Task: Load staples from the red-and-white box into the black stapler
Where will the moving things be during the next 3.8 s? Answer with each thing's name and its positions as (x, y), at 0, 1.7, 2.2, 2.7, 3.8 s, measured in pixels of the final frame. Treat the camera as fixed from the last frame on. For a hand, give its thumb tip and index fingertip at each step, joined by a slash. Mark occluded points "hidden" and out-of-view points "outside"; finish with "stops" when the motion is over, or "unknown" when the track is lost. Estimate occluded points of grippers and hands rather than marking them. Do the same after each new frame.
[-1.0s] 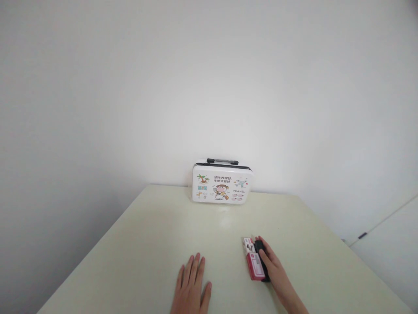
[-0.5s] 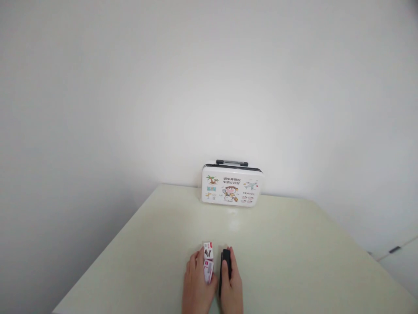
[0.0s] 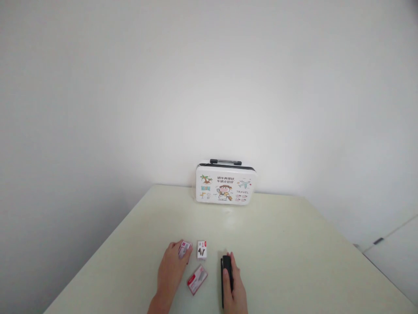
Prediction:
black stapler: (227, 277) (233, 269) stops
red-and-white staple box with sliding tray: (197, 279) (198, 286) (210, 291) (223, 297) (209, 296)
left hand: (186, 248)/(183, 244) (198, 299)/(202, 279) unknown
right hand: (225, 272)/(230, 255) (266, 268)/(259, 265) unknown

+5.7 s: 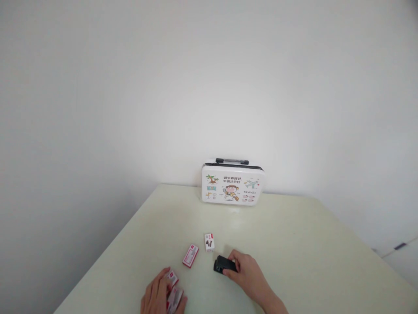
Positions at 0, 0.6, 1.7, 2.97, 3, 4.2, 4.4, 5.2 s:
black stapler: (227, 266) (226, 269) (220, 268) (165, 261) stops
red-and-white staple box with sliding tray: (175, 299) (184, 295) (209, 269) (153, 273) stops
red-and-white staple box: (170, 281) (177, 285) (200, 267) (142, 275) stops
small red-and-white staple box: (191, 256) (191, 256) (200, 247) (148, 250) stops
small white box with black picture: (209, 242) (209, 242) (210, 248) (158, 249) stops
left hand: (178, 296)/(173, 290) (186, 296)/(182, 264) (211, 268)/(210, 248) (221, 286)/(221, 263) (221, 286)/(221, 263) (223, 287)/(220, 262) (222, 286)/(221, 263) (223, 286)/(223, 264)
right hand: (228, 272)/(231, 266) (228, 275)/(230, 270) (217, 260)/(221, 263) (242, 287)/(240, 265) stops

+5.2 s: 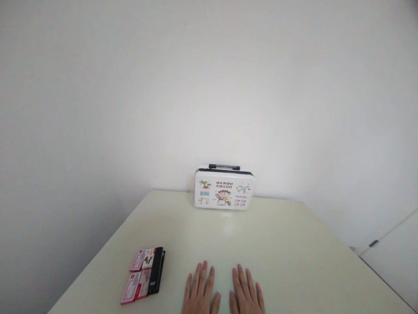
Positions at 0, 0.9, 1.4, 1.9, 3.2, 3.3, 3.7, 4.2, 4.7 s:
black stapler: (156, 270) (156, 270) (156, 264) (214, 267) (223, 260) stops
red-and-white staple box with sliding tray: (143, 284) (143, 284) (143, 284) (143, 284) (209, 302) (214, 303) (218, 293) (218, 295) (223, 291)
right hand: (233, 291)/(232, 271) (233, 287)/(234, 269) (152, 271)/(164, 239) (217, 272)/(214, 257) unknown

